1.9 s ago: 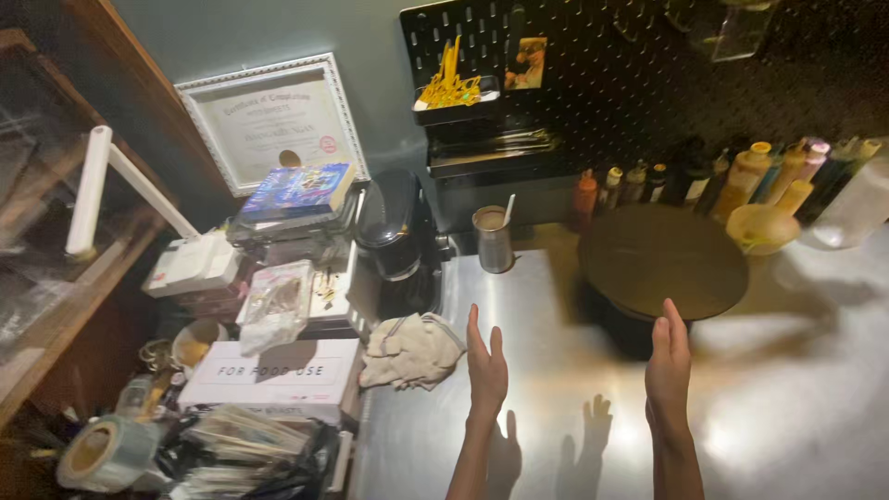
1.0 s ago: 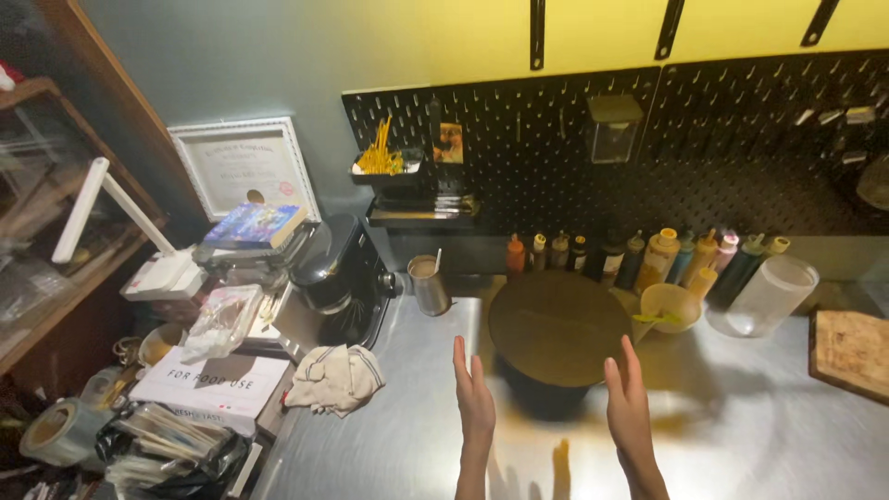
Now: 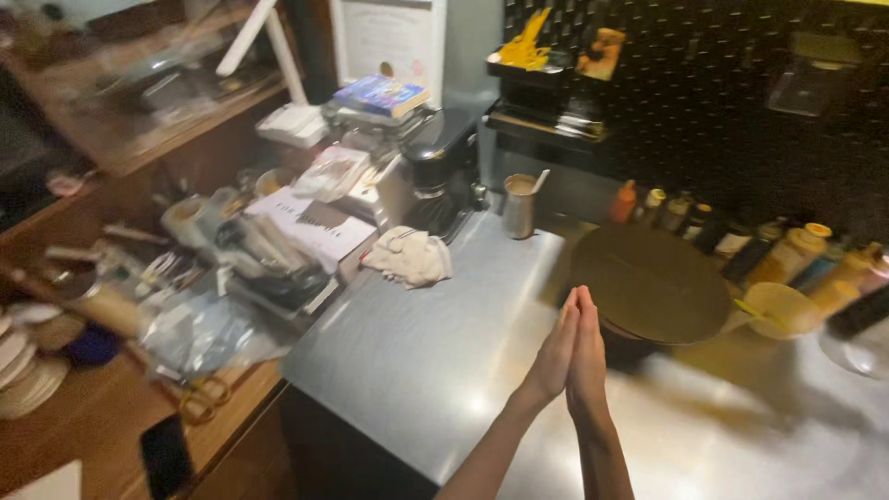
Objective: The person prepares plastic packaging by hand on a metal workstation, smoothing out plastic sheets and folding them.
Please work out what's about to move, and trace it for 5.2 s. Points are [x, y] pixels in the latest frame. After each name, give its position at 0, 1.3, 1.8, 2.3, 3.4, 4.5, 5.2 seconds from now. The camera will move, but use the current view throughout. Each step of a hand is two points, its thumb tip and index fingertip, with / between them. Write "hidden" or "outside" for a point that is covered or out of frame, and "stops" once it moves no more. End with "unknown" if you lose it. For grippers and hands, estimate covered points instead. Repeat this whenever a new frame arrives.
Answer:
clear plastic packaging sheet: hidden outside outside [108, 354] [589, 386] [572, 353] [561, 379]
left hand: [527, 312]/[522, 287] outside outside outside [589, 335]/[578, 328] [563, 352]/[596, 379] [549, 318]/[547, 308]
right hand: [591, 307]/[580, 290] [145, 401]/[143, 409] [125, 390]/[127, 403] [227, 319]/[222, 342] [645, 329]/[634, 346] [556, 397]/[589, 335] [573, 383]/[573, 378]

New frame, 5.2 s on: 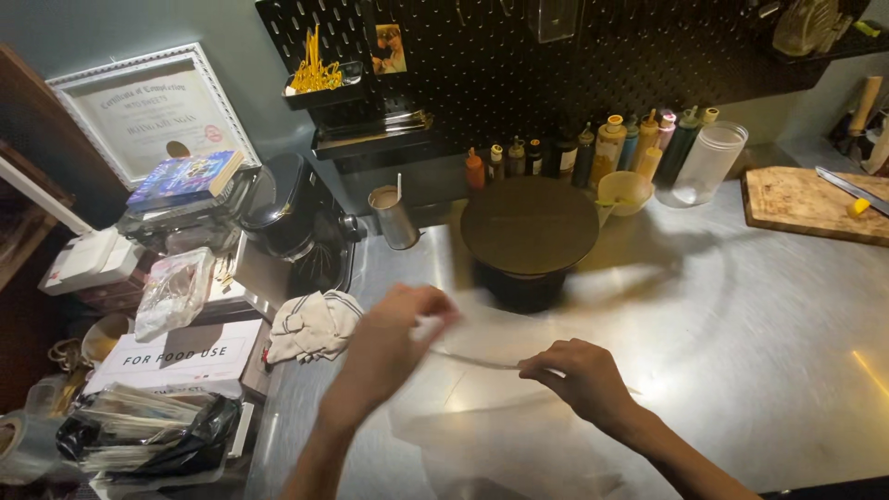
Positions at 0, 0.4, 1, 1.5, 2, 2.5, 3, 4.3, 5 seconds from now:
clear plastic packaging sheet: [514, 382] [554, 355] [587, 350] [535, 360] [573, 340] [564, 363] [577, 387] [544, 381] [551, 387]
left hand: [473, 338]/[466, 328] [478, 349]/[499, 354] [467, 363]/[462, 339] [511, 344]/[531, 324] [584, 377]/[576, 339] [560, 364]/[552, 333] [557, 405]/[548, 361] [495, 317]/[488, 317] [498, 311]/[494, 313]
right hand: [524, 374]/[521, 369] [570, 349]/[561, 327] [605, 311]/[583, 303] [620, 393]/[582, 360] [576, 371]/[547, 305] [563, 399]/[547, 377] [567, 426]/[526, 344] [553, 320]/[548, 316] [576, 307]/[563, 307]

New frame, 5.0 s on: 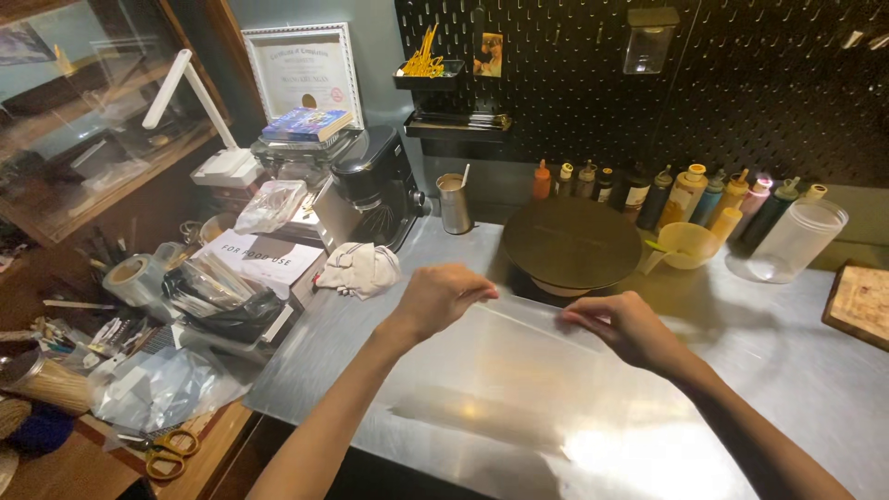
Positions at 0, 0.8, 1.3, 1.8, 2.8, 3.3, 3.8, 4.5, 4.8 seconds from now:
clear plastic packaging sheet: [514, 375] [498, 358] [485, 306] [448, 333] [533, 304] [566, 336] [524, 331] [526, 311] [544, 327]
left hand: [490, 291]/[487, 293] [489, 319]/[513, 310] [443, 298]/[497, 289] [432, 336]/[448, 332] [504, 293]/[573, 302] [471, 310]/[512, 305] [422, 315]/[442, 314] [428, 378]/[471, 320] [418, 312]/[434, 291]
right hand: [563, 315]/[554, 314] [527, 310]/[510, 301] [407, 366]/[411, 319] [542, 304]/[531, 298] [586, 344]/[588, 344] [682, 315]/[602, 330] [576, 296]/[557, 277] [639, 303]/[627, 277] [644, 332]/[627, 313]

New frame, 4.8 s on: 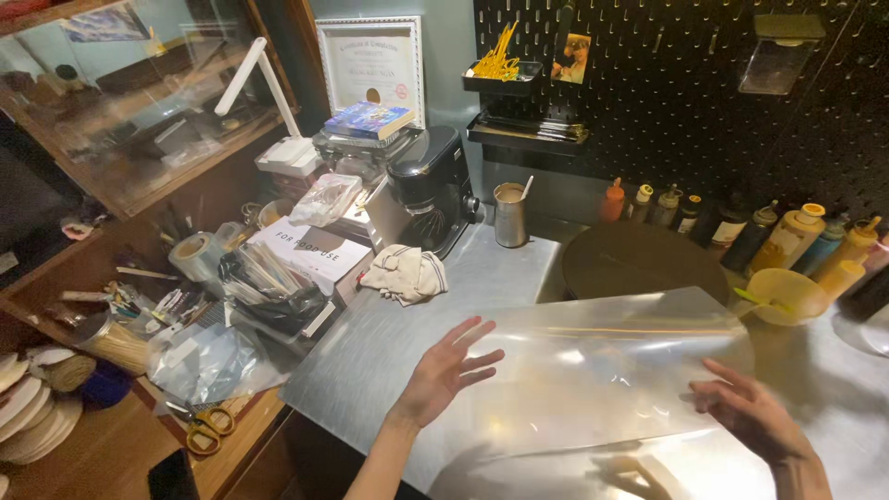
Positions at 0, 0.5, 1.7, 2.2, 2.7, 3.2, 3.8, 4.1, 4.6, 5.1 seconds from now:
clear plastic packaging sheet: [597, 372] [502, 359] [571, 391] [483, 377] [526, 341] [527, 357] [503, 372] [508, 367] [538, 349] [537, 342]
left hand: [460, 342]/[479, 318] [457, 343]/[487, 331] [483, 299]/[501, 313] [469, 324]/[501, 308] [427, 289]/[446, 299] [428, 293]/[443, 297] [444, 265]/[469, 289] [516, 270]/[522, 247] [547, 264]/[539, 246] [541, 244]/[536, 228]
right hand: [717, 392]/[697, 365] [637, 330]/[613, 321] [480, 410]/[479, 394] [555, 292]/[546, 271] [613, 295]/[590, 288] [597, 328]/[574, 298] [594, 334]/[570, 321] [596, 330]/[574, 317] [555, 254]/[557, 242] [559, 237]/[561, 228]

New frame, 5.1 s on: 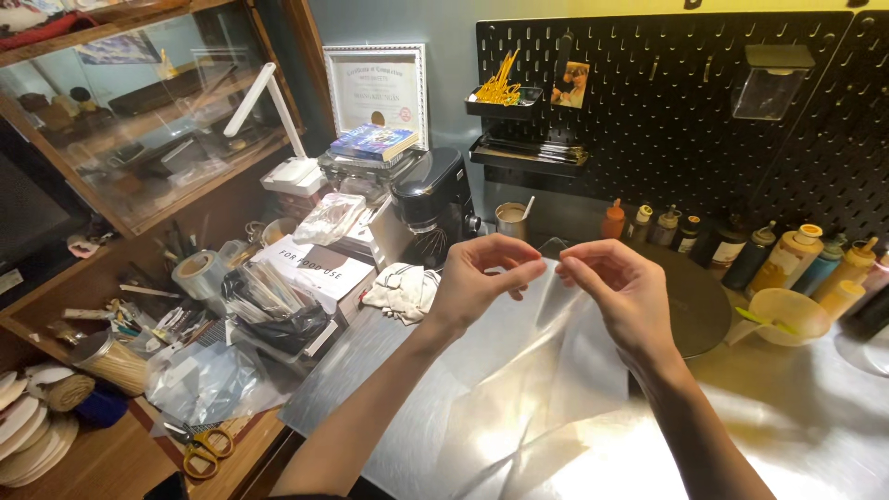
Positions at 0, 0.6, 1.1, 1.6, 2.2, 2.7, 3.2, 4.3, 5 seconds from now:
clear plastic packaging sheet: [542, 368] [549, 362] [524, 381] [522, 384] [516, 391] [519, 401] [519, 400] [508, 390] [532, 381]
left hand: [544, 270]/[539, 254] [530, 264]/[543, 248] [527, 274]/[533, 269] [534, 255]/[537, 245] [535, 276]/[541, 271] [550, 279]/[555, 274] [551, 277]/[554, 271] [544, 269]/[547, 263] [507, 262]/[512, 239]
right hand: [562, 263]/[564, 253] [558, 253]/[558, 246] [546, 281]/[526, 265] [539, 259]/[535, 240] [542, 274]/[533, 266] [553, 270]/[547, 267] [553, 267]/[545, 268] [549, 267]/[539, 262] [545, 303]/[525, 282]

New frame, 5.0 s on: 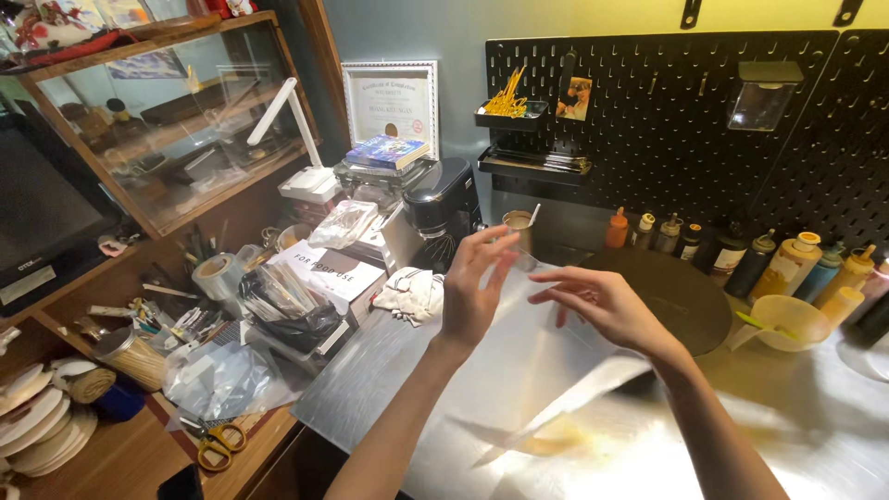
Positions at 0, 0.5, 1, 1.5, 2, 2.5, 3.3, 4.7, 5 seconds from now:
clear plastic packaging sheet: [535, 368] [552, 385] [551, 383] [568, 385] [552, 370] [557, 382] [543, 402] [564, 380] [545, 378]
left hand: [512, 257]/[517, 234] [525, 258]/[529, 247] [520, 252]/[519, 251] [521, 260]/[518, 261] [558, 294]/[551, 283] [562, 320]/[558, 311] [589, 368]/[573, 355] [549, 332]/[517, 330] [516, 325]/[509, 342]
right hand: [548, 295]/[529, 276] [550, 303]/[531, 274] [539, 298]/[527, 272] [547, 303]/[536, 278] [569, 293]/[552, 275] [547, 279]/[556, 306] [543, 291]/[538, 303] [613, 353]/[606, 326] [577, 402]/[579, 372]

